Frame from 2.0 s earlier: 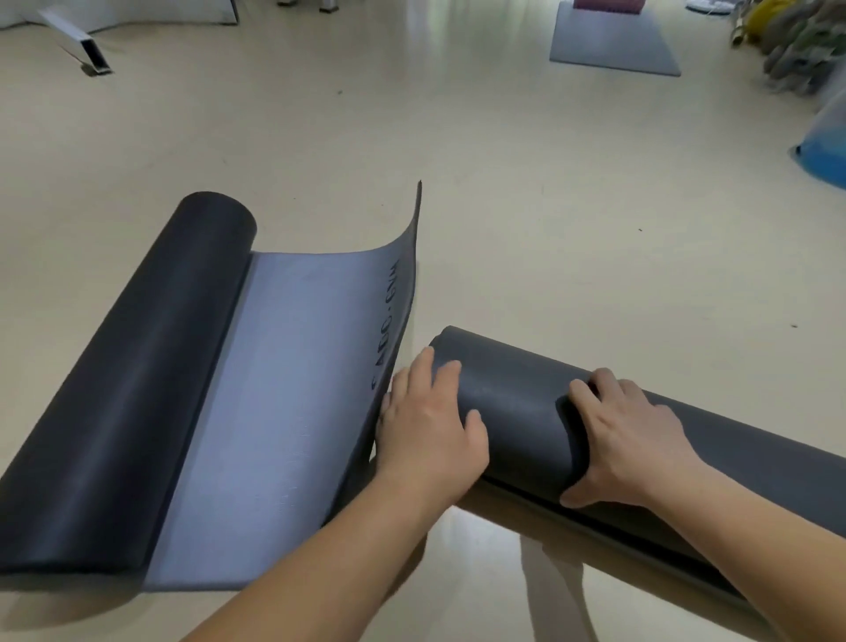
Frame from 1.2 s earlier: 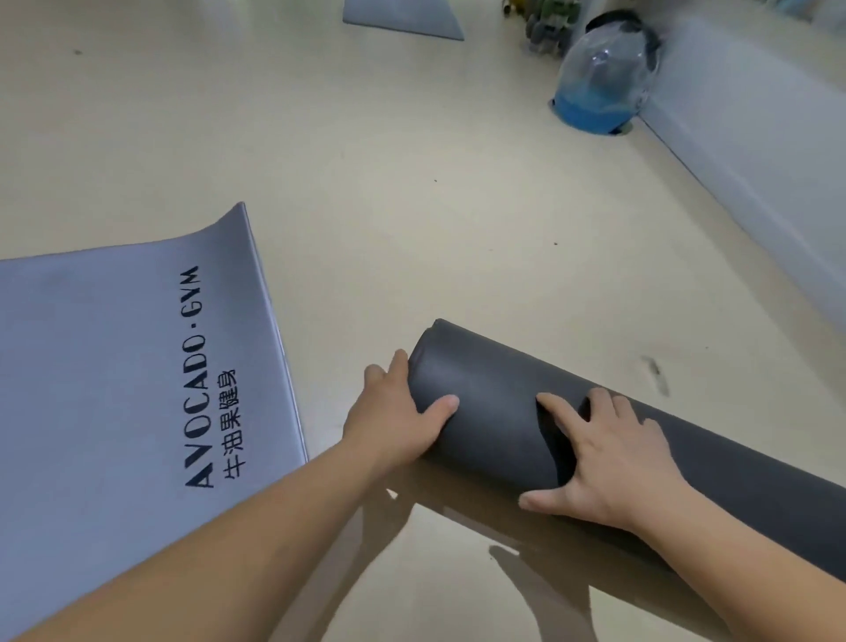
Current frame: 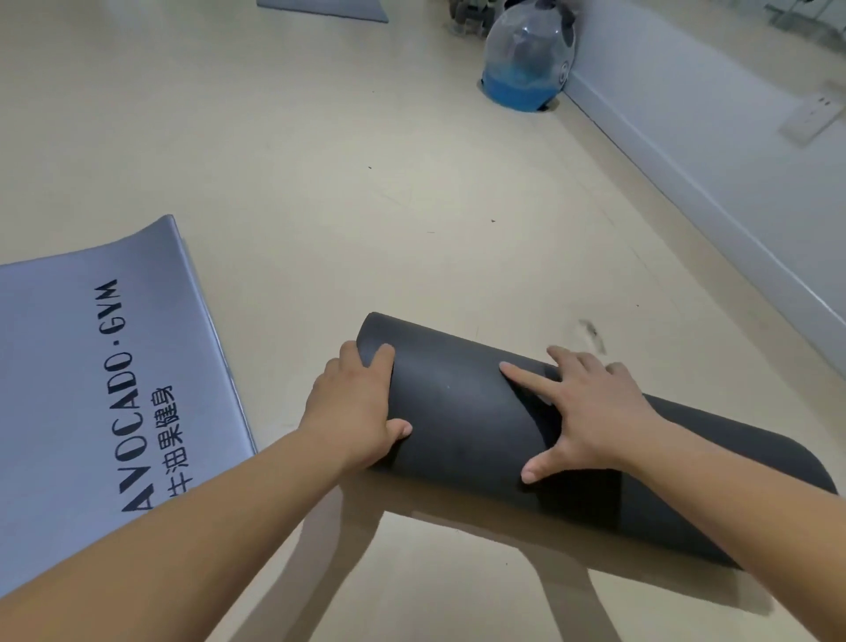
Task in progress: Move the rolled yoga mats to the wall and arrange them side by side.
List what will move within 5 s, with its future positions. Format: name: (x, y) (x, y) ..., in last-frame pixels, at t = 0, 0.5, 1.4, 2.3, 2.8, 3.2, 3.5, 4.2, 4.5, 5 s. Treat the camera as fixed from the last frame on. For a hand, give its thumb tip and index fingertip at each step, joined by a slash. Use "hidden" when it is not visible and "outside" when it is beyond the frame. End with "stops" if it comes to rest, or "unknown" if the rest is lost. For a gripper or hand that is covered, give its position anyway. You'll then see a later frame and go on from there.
dark grey rolled yoga mat: (582, 437) outside hidden hidden hidden hidden hidden hidden hidden hidden
left hand: (410, 418)/(386, 350) (578, 470)/(564, 403) outside outside outside outside outside (272, 402)/(274, 380) outside outside
right hand: (513, 474)/(504, 353) (706, 573)/(718, 448) outside unknown

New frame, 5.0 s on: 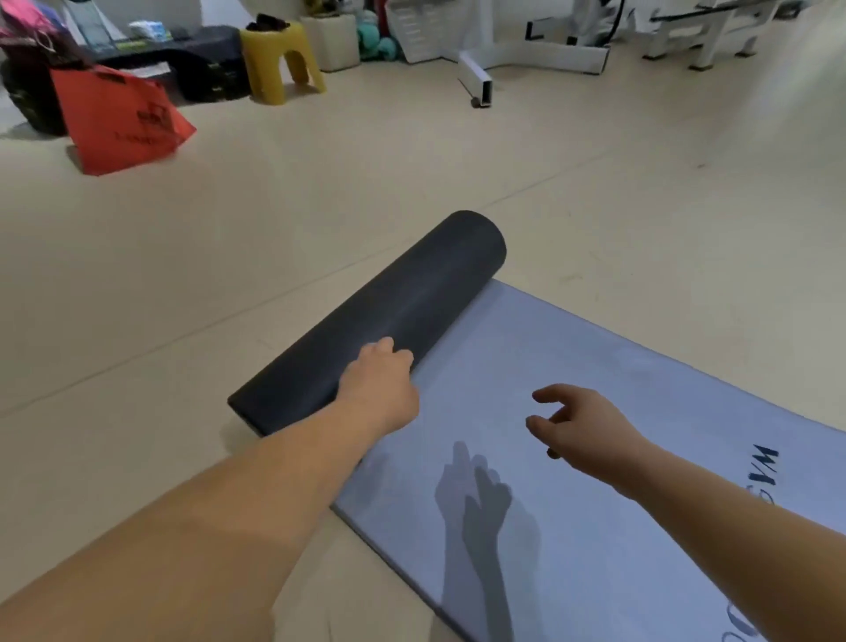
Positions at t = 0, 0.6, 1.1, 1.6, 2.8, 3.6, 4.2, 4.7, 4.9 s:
black and lavender yoga mat: (416, 344) (424, 352) (521, 404) (683, 491) outside outside outside outside outside
left hand: (414, 383)/(406, 363) (424, 422)/(379, 378) (526, 451)/(511, 446) (736, 588)/(682, 472) outside outside outside outside outside
right hand: (532, 418)/(533, 395) (454, 377)/(444, 347) (488, 392)/(481, 369) (693, 458)/(703, 437) outside outside outside outside unknown

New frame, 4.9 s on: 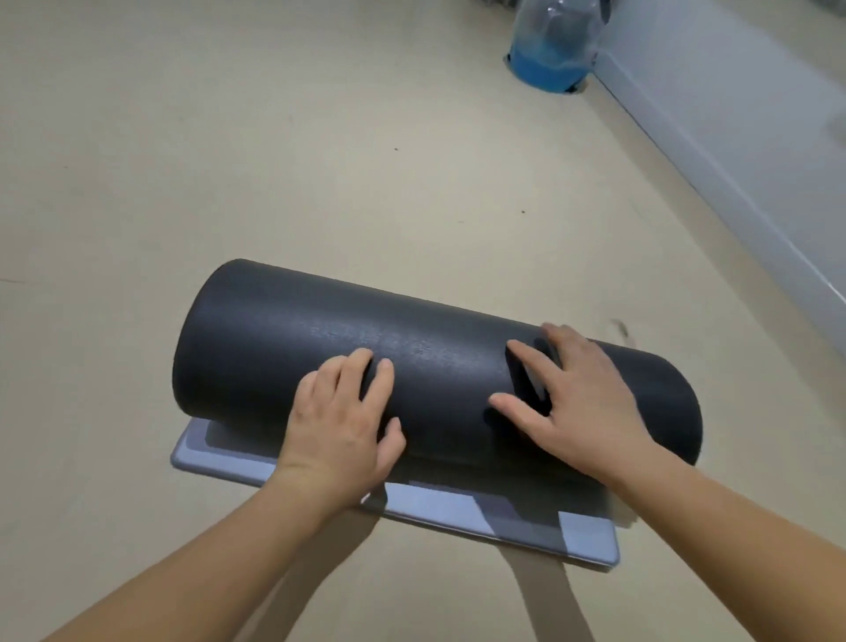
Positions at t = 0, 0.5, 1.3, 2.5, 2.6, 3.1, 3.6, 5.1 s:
black and lavender yoga mat: (436, 384) (425, 394) (424, 386) (426, 432) (438, 428) (653, 465) outside outside
left hand: (390, 427)/(372, 375) (513, 549)/(534, 501) (548, 513)/(535, 502) (237, 407)/(173, 359) (250, 423)/(200, 357) (515, 410)/(501, 321) (730, 467)/(743, 390) outside
right hand: (494, 395)/(516, 329) (613, 467)/(681, 405) (594, 457)/(665, 412) (417, 500)/(419, 345) (407, 494)/(397, 328) (653, 506)/(651, 366) outside outside

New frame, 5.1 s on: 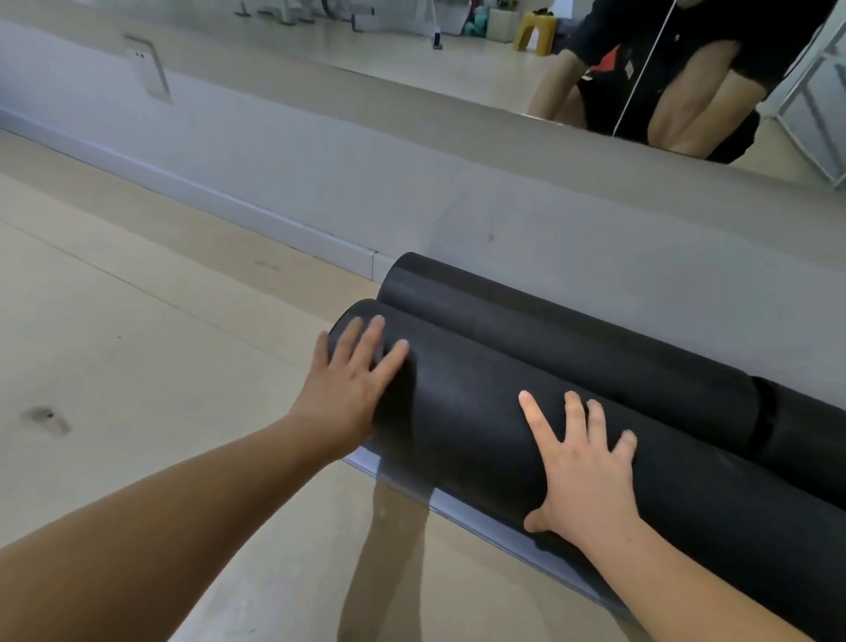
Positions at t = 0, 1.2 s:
black and lavender yoga mat: (529, 443) (545, 458)
left hand: (377, 415)/(401, 332) (392, 472)/(389, 386)
right hand: (512, 510)/(536, 382) (429, 465)/(449, 396)

